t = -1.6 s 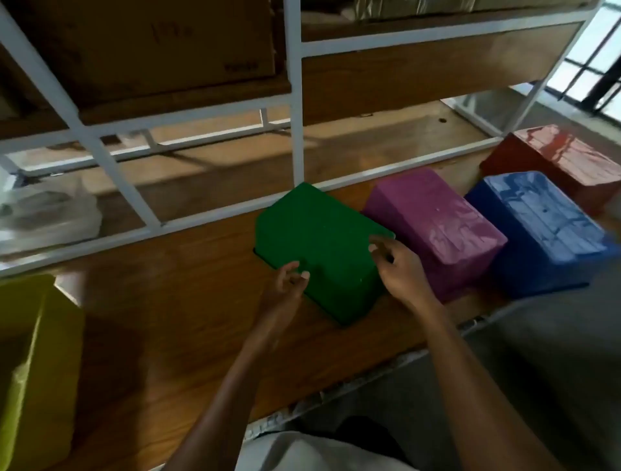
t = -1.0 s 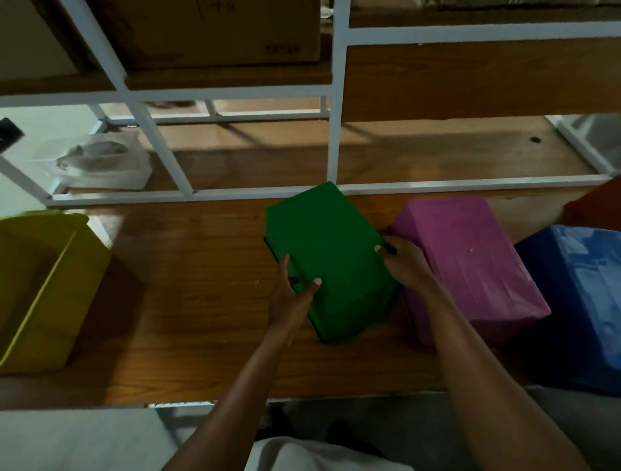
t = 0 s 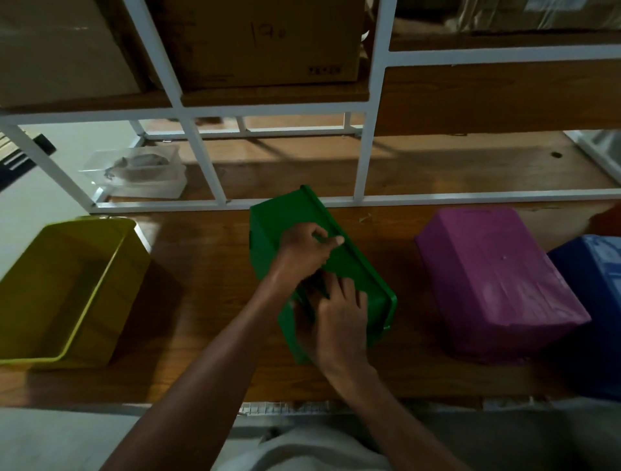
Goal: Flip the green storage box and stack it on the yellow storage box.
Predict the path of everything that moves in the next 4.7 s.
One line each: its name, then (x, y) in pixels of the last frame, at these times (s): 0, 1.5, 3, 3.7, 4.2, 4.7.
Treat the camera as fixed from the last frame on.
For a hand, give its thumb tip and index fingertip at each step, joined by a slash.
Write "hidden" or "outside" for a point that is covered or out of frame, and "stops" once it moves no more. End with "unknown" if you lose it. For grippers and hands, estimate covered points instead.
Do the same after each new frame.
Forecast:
green storage box: (315, 272) (250, 307) outside outside (0, 280) (21, 288)
left hand: (340, 236)/(329, 242) (192, 304)/(193, 299) outside outside outside outside
right hand: (295, 320)/(308, 290) (305, 289)/(299, 299) (74, 255)/(57, 261) (33, 248)/(28, 243) (64, 273)/(79, 262) (86, 282)/(100, 271)

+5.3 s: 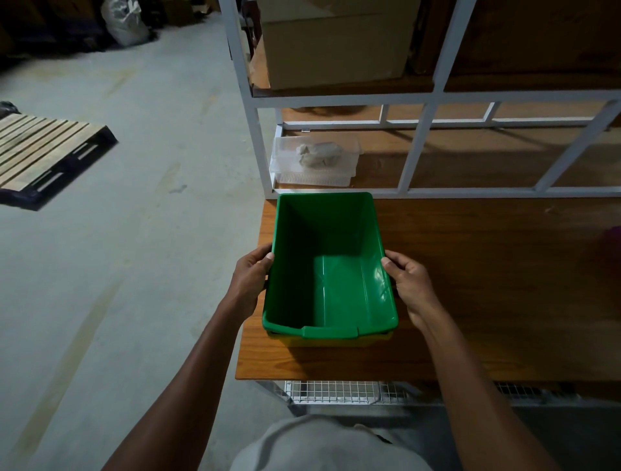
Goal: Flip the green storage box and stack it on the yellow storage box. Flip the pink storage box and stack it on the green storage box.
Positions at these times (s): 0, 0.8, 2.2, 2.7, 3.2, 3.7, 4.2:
green storage box: (328, 266) outside stops
pink storage box: (613, 245) (613, 245) (613, 245) (613, 245) (613, 273) (599, 260) (586, 253)
left hand: (271, 255)/(280, 243) (314, 252)/(317, 241) outside outside outside outside outside
right hand: (385, 263)/(384, 253) (433, 291)/(430, 277) outside outside outside outside outside

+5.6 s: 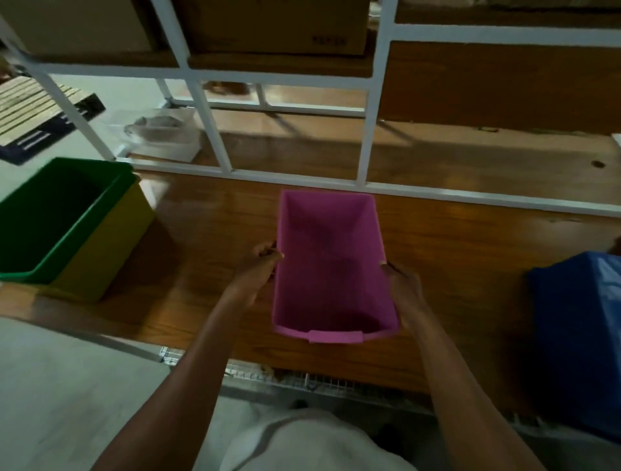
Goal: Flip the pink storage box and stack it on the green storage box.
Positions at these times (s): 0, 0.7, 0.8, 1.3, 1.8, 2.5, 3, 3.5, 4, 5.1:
pink storage box: (332, 265) (327, 268) (330, 270) (343, 286) (370, 272) (333, 266) (222, 272) (59, 227) outside (16, 197)
left hand: (280, 256)/(284, 249) (272, 273)/(277, 264) (276, 275)/(283, 267) (352, 232)/(368, 200) (345, 210)/(347, 215) (276, 261)/(271, 261) (131, 273)/(147, 267) outside outside outside
right hand: (381, 266)/(372, 266) (375, 254)/(370, 247) (379, 253)/(373, 244) (386, 230)/(377, 224) (444, 230)/(442, 215) (396, 252)/(387, 239) (279, 233)/(268, 224) (105, 185)/(95, 183) (26, 132)/(16, 131) (51, 191)/(63, 181)

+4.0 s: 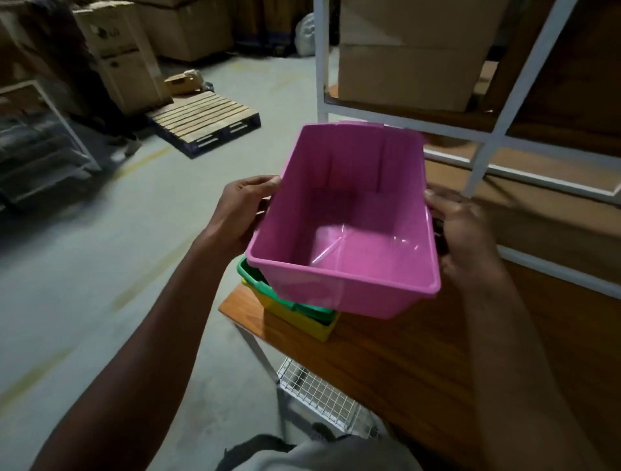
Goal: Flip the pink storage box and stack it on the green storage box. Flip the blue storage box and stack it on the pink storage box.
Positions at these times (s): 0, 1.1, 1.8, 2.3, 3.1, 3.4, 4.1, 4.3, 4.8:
pink storage box: (351, 218) (325, 232) (323, 240) (324, 242) (316, 233) stops
left hand: (277, 182)/(290, 184) (271, 203)/(281, 200) (270, 211)/(279, 209) (268, 211)/(279, 212) (320, 261)/(331, 266) (401, 374)/(412, 387) outside outside outside
right hand: (424, 194)/(411, 190) (368, 238)/(370, 227) (366, 247)/(376, 241) (365, 250)/(375, 246) (401, 370)/(403, 355) outside outside outside unknown

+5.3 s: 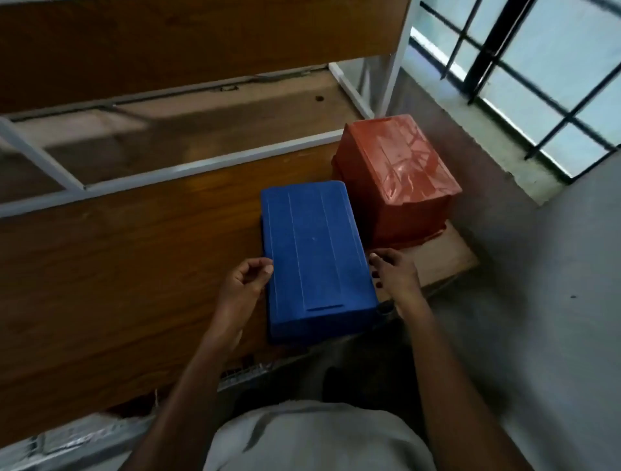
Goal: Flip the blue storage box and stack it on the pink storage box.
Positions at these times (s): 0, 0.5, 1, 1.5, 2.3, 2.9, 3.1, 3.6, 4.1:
blue storage box: (315, 257) (315, 258) (302, 257) (252, 248) (191, 270) (167, 293) (161, 296) (92, 342) outside
left hand: (269, 265)/(272, 259) (269, 273)/(267, 264) (248, 269)/(249, 263) (195, 225)/(200, 217) (115, 273)/(108, 262) (69, 326)/(78, 318) (58, 334)/(75, 325) outside outside
right hand: (373, 254)/(368, 250) (364, 263)/(356, 280) (354, 268)/(346, 279) (294, 246)/(284, 247) (219, 259)/(230, 253) (208, 263)/(199, 269) (201, 259)/(191, 264) (124, 280)/(111, 286) outside

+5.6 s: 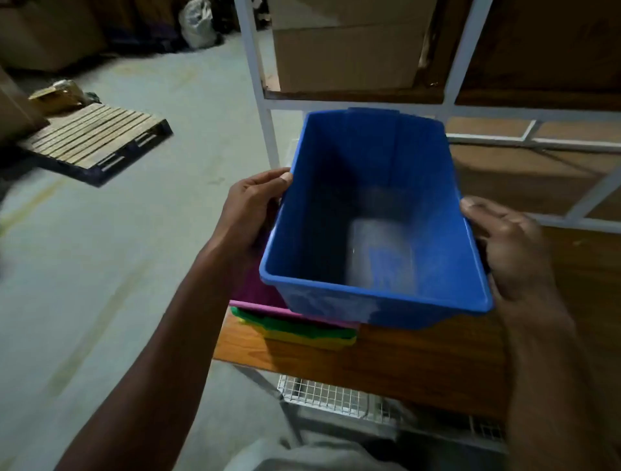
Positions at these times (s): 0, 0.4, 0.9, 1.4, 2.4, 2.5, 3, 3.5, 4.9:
blue storage box: (374, 216) (312, 216) (306, 208) (303, 216) (314, 186) (319, 186) (330, 185) (296, 187) (307, 233)
left hand: (288, 180)/(303, 175) (236, 178)/(251, 171) (230, 175)/(246, 169) (235, 188)/(249, 181) (263, 62)/(283, 35) (297, 87)/(328, 49) (302, 87)/(310, 79) (236, 130)/(234, 144) (244, 204)/(255, 208)
right hand: (462, 201)/(451, 201) (392, 205)/(385, 201) (384, 194)/(372, 198) (373, 216)/(365, 212) (370, 114)/(366, 104) (366, 104)/(357, 93) (361, 65)/(359, 51) (395, 151)/(393, 154) (368, 216)/(363, 205)

